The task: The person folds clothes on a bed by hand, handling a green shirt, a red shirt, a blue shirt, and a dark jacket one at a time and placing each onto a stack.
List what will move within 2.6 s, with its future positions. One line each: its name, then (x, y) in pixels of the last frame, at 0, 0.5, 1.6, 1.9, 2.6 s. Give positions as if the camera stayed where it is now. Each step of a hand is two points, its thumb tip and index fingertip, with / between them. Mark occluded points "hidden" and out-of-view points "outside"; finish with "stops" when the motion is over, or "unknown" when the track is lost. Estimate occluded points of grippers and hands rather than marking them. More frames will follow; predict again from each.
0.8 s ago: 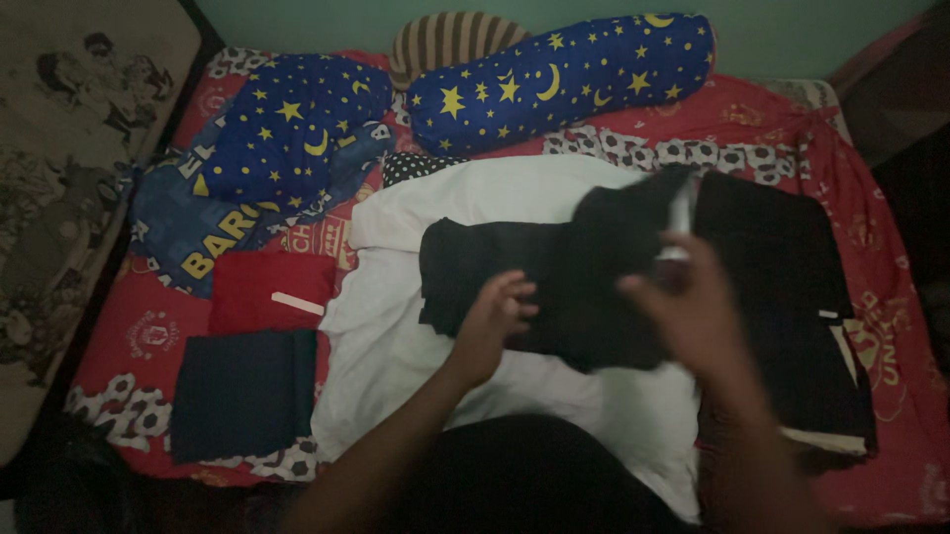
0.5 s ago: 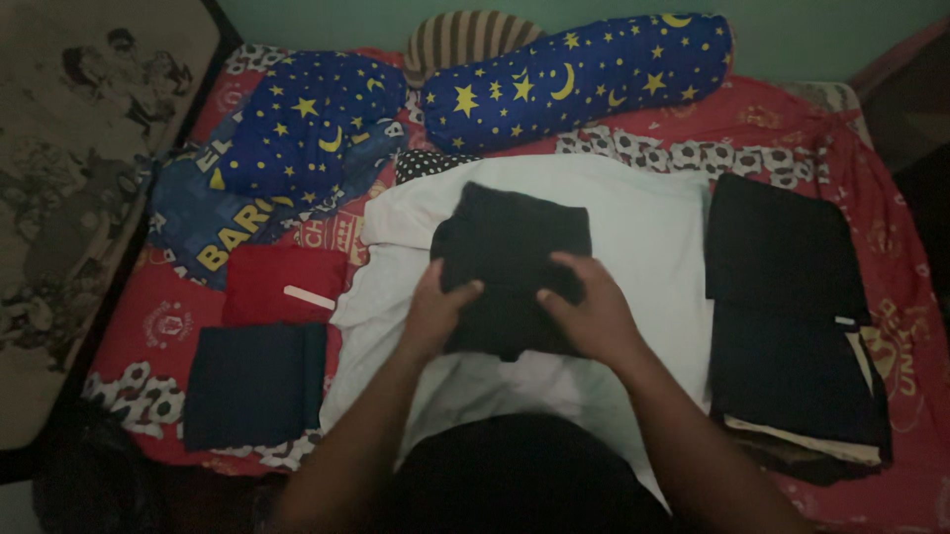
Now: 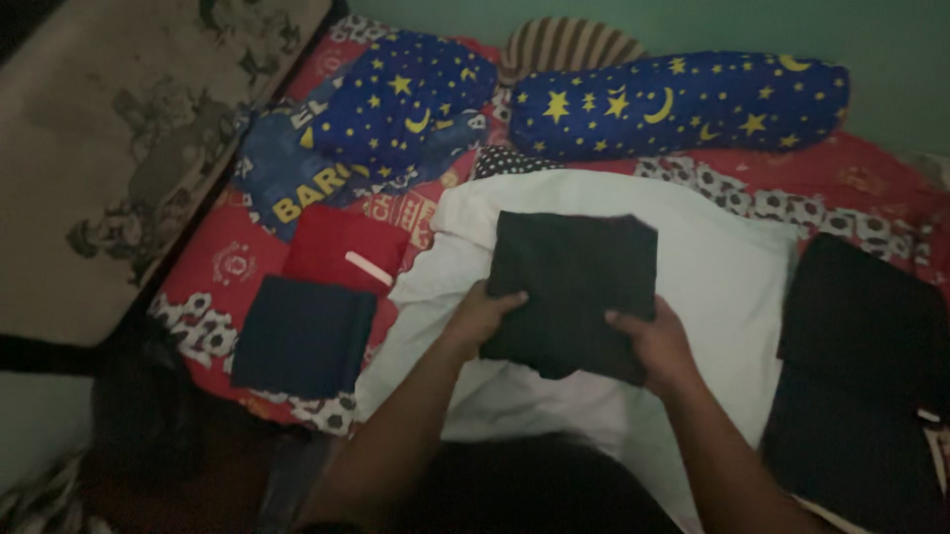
dark green shirt: (572, 294) (401, 239) (346, 219) stops
left hand: (523, 294)/(514, 282) (315, 284)/(292, 230) (372, 289)/(379, 271) (488, 287)/(492, 271) (820, 419)/(836, 403)
right hand: (608, 312)/(616, 292) (412, 263)/(446, 205) (418, 291)/(444, 252) (554, 322)/(588, 292) (843, 450)/(884, 442)

